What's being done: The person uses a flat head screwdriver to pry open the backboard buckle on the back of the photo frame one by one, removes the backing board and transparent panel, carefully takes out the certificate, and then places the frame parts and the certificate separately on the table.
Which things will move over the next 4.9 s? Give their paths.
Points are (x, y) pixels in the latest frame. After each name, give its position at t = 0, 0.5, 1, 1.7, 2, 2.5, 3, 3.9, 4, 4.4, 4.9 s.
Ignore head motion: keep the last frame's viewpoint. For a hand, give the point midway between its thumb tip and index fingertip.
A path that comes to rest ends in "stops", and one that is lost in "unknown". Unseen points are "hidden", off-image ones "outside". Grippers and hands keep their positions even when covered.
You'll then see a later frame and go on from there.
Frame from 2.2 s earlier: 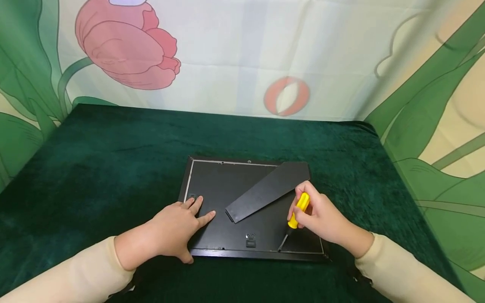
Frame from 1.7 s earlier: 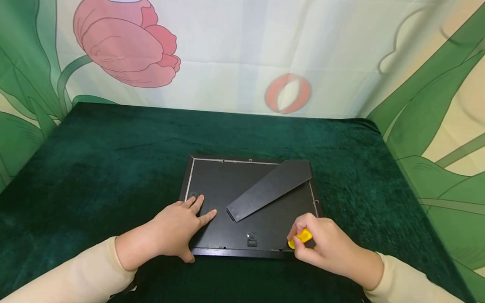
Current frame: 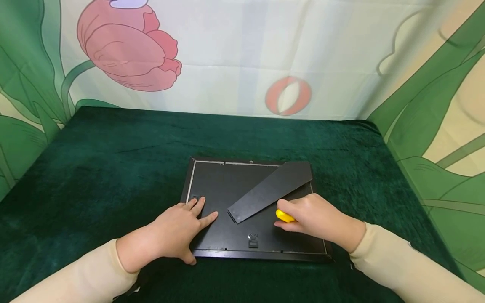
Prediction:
yellow-handled flat head screwdriver: (289, 218) (310, 210) (330, 212) (335, 203) (343, 183) (348, 223) (339, 239) (334, 239) stops
right hand: (279, 215) (298, 206) (319, 201) (325, 191) (337, 171) (326, 194) (318, 206) (305, 173) stops

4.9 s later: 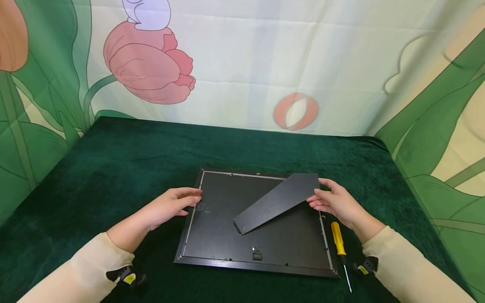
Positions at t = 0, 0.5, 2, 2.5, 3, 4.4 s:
black backing board with stand: (259, 216) (258, 217) (259, 216) (259, 217) (260, 217) (245, 220)
left hand: (205, 191) (206, 190) (198, 193) (205, 200) (204, 201) (196, 199)

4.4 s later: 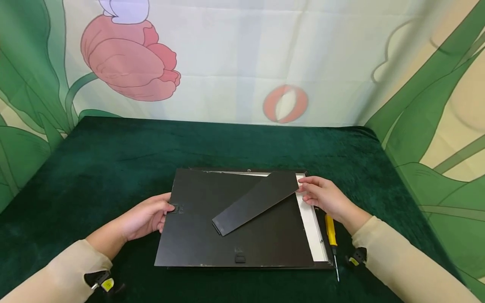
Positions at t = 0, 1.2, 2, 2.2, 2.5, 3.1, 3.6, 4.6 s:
black backing board with stand: (236, 216) (194, 213) (176, 202) (171, 199) (162, 192) (142, 181) (130, 174) (100, 161)
left hand: (185, 198) (136, 199) (118, 198) (113, 196) (105, 193) (90, 190) (83, 189) (70, 183)
right hand: (297, 180) (307, 195) stops

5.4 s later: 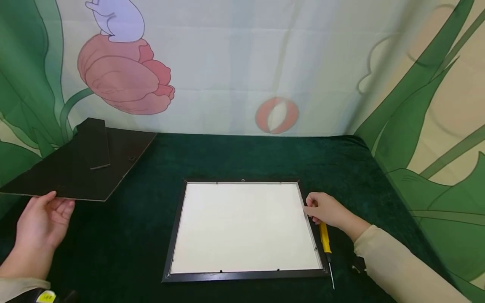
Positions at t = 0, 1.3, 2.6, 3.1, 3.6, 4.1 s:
black backing board with stand: (89, 163) hidden (94, 173) stops
right hand: (302, 205) (301, 206) (287, 236) (287, 236) (276, 233) (259, 236)

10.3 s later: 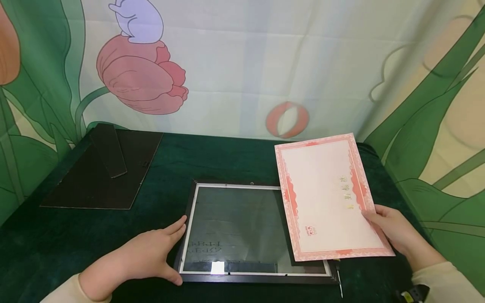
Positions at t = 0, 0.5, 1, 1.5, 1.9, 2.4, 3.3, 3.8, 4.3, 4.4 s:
red-bordered paper certificate: (330, 197) (342, 193) (350, 189) (352, 188) (358, 184) stops
left hand: (192, 243) (192, 243) (192, 243) (192, 244) (191, 243) (191, 243) (191, 243) (192, 243) (194, 235) (194, 231)
right hand: (352, 205) (362, 202) (368, 199) (371, 196) (379, 195) unknown

